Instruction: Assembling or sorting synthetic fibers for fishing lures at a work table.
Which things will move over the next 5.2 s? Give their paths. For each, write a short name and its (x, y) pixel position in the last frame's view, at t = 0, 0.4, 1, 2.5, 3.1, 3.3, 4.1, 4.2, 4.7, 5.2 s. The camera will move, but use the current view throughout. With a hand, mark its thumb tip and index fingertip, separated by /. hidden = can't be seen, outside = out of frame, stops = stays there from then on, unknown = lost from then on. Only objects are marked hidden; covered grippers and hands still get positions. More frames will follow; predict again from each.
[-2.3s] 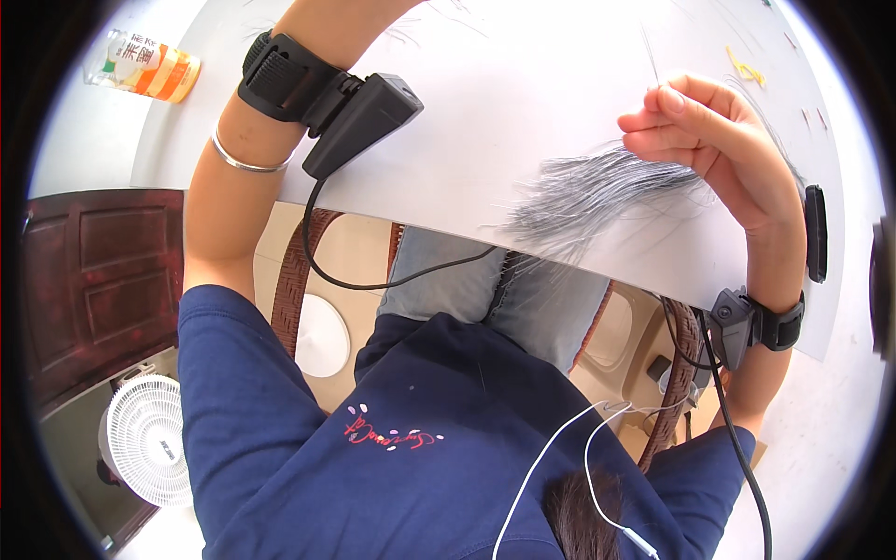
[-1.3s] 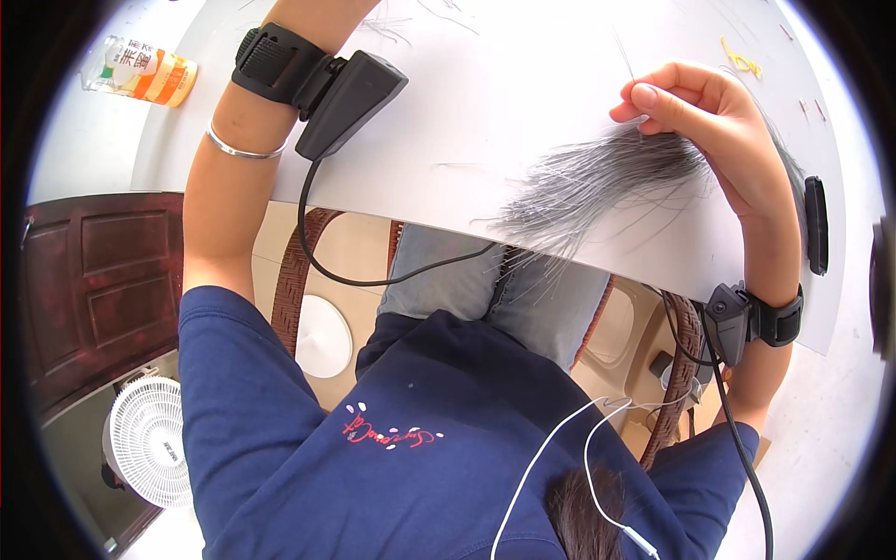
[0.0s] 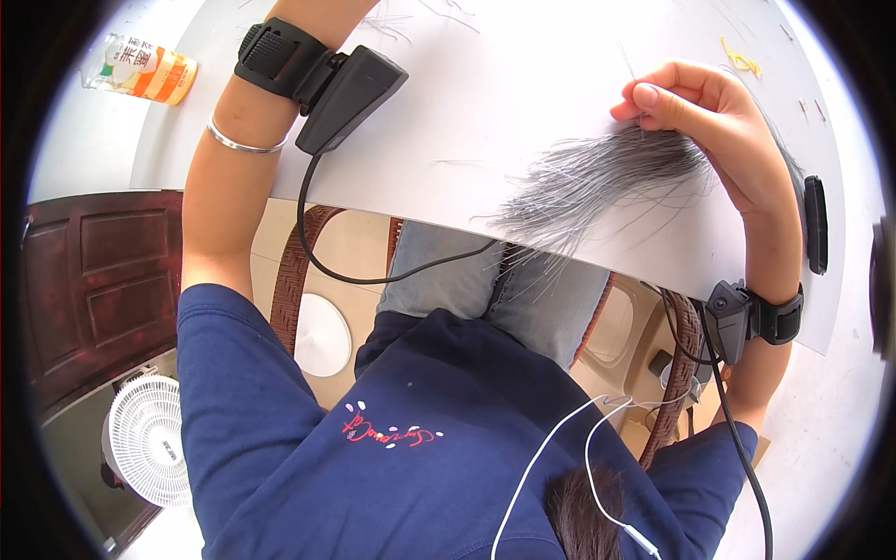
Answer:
thin gray fiber strand: hidden hidden hidden (642, 89) (697, 42) (667, 48) (628, 44) (621, 50) (626, 45) (632, 46)
left hand: outside outside outside (653, 109)/(608, 93) (620, 112)/(603, 84) (650, 74)/(633, 38) outside outside outside outside

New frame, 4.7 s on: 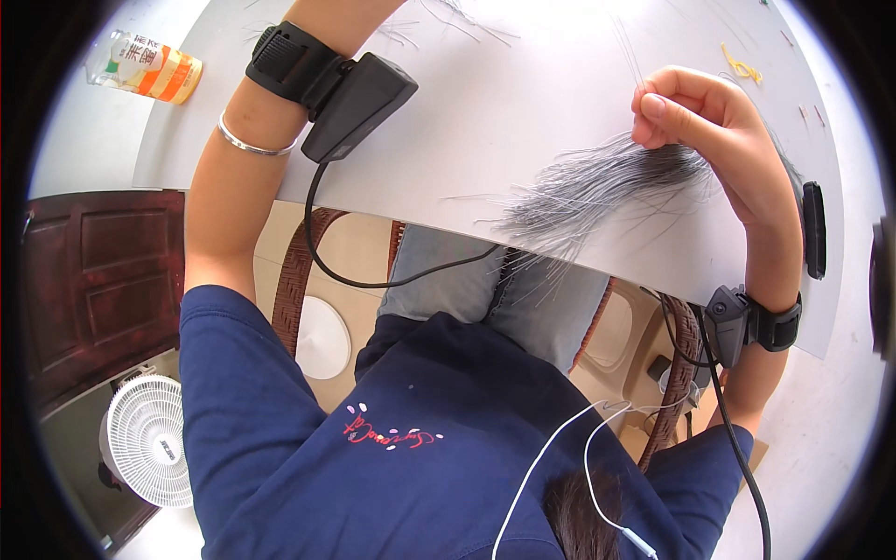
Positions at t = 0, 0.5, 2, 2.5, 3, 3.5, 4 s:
thin gray fiber strand: hidden hidden hidden (632, 103) (645, 102) (632, 82) (618, 46)
left hand: outside outside outside (603, 39)/(575, 30) (638, 100)/(606, 95) (616, 82)/(586, 76) (568, 28)/(535, 19)
right hand: (646, 106)/(631, 108) (648, 104)/(632, 101) (642, 129)/(639, 113) (653, 104)/(667, 106) (652, 105)/(662, 107) (705, 78)/(669, 81) (695, 107)/(680, 122)

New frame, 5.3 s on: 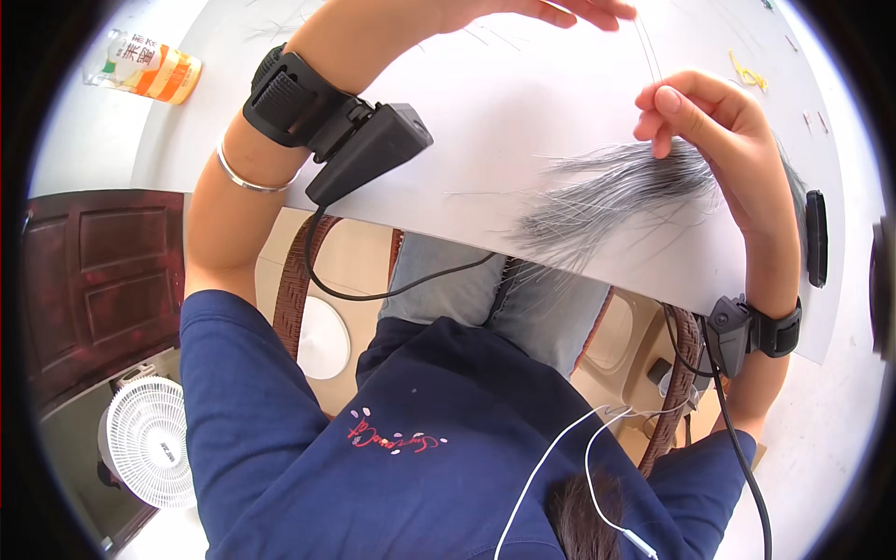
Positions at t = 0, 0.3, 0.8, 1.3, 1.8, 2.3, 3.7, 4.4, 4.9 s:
thin gray fiber strand: (650, 52) (654, 61) (719, 27) (654, 61) (675, 46) (702, 40) (652, 65) (643, 71) (642, 74)
left hand: outside/(615, 5) outside outside (624, 34)/(593, 32) outside (620, 4)/(599, 4) outside outside outside
right hand: (660, 99)/(638, 101) (666, 103)/(632, 107) (707, 66)/(684, 54) (668, 91)/(652, 84) (683, 72)/(675, 65) (706, 57)/(692, 49) (658, 105)/(635, 106) (643, 117)/(644, 125) (645, 117)/(638, 116)

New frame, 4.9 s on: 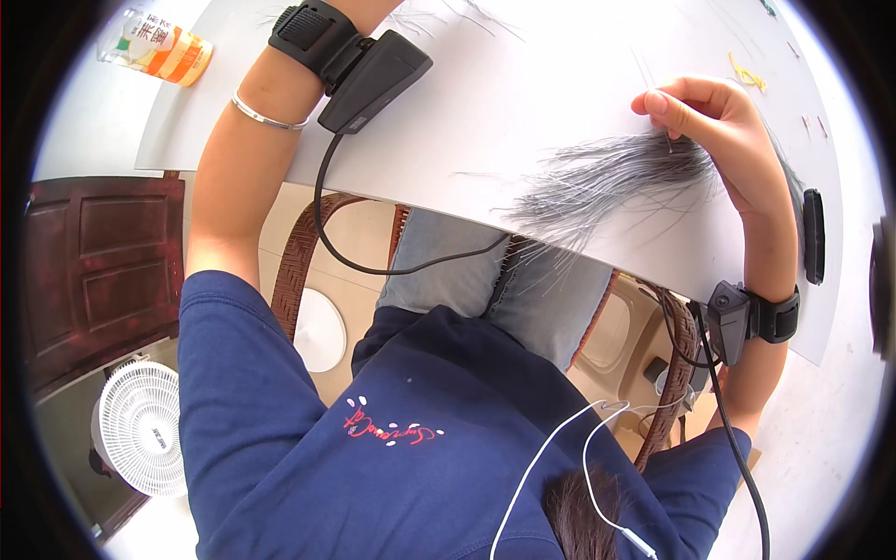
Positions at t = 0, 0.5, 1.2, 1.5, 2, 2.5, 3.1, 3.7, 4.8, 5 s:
left hand: outside outside outside outside outside outside outside (658, 127)/(633, 105) (653, 107)/(626, 106) (657, 107)/(642, 103)
right hand: (644, 107)/(638, 108) (646, 107)/(636, 107) (643, 109)/(635, 107) (645, 111)/(637, 107) (641, 114)/(634, 115) (642, 112)/(634, 115) (664, 133)/(665, 132) (654, 147)/(659, 137) (760, 82)/(745, 102) (733, 68)/(719, 77)

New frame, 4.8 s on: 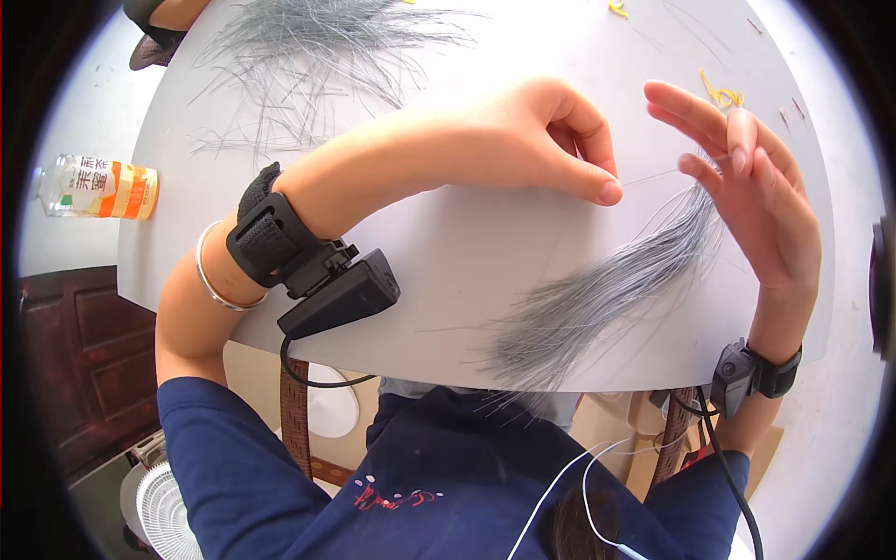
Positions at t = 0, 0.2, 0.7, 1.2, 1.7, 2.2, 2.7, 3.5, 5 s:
thin gray fiber strand: (661, 174) (651, 180) (648, 141) (619, 97) (631, 103) (629, 101) (607, 122) (608, 117) hidden
left hand: (624, 204)/(594, 197) (629, 205)/(611, 188) (654, 163)/(625, 150) (527, 6)/(538, 16) outside outside outside outside (628, 209)/(587, 199)
right hand: (755, 159)/(734, 181) (720, 135)/(703, 149) (649, 155)/(638, 140) (669, 163)/(640, 182) (657, 151)/(641, 164) (653, 162)/(635, 168) (642, 215)/(640, 220) (642, 218)/(640, 227) (647, 205)/(644, 201)

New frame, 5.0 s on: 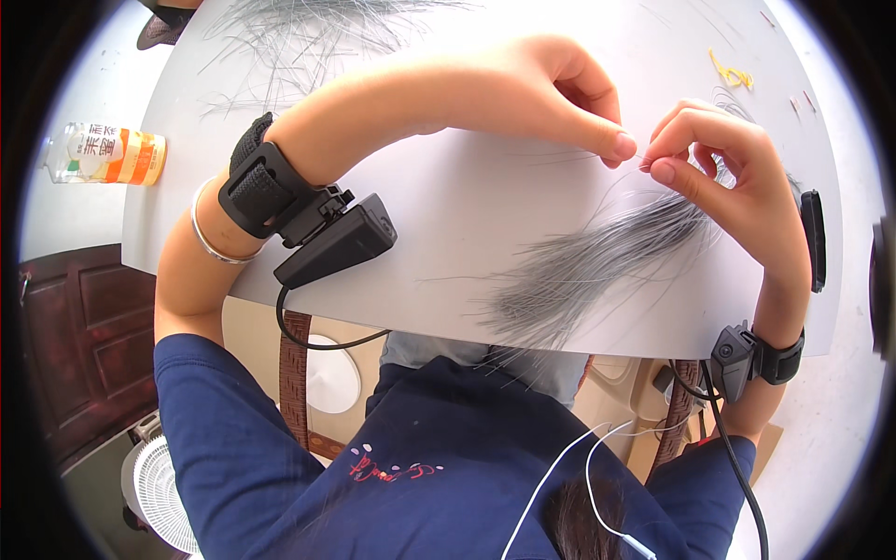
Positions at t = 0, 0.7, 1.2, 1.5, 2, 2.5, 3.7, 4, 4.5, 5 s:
thin gray fiber strand: (637, 158) (665, 152) (669, 145) (681, 152) (663, 127) (633, 68) (626, 79) (624, 79) (616, 83) hidden
left hand: (635, 167)/(594, 160) (629, 178)/(594, 168) (625, 178)/(589, 169) (615, 183)/(582, 173) (652, 137)/(621, 120) outside outside outside outside outside
right hand: (654, 169)/(652, 166) (713, 137)/(708, 154) (752, 131)/(733, 160) (804, 89)/(795, 75) (654, 136)/(650, 123) (661, 139)/(636, 152) unknown

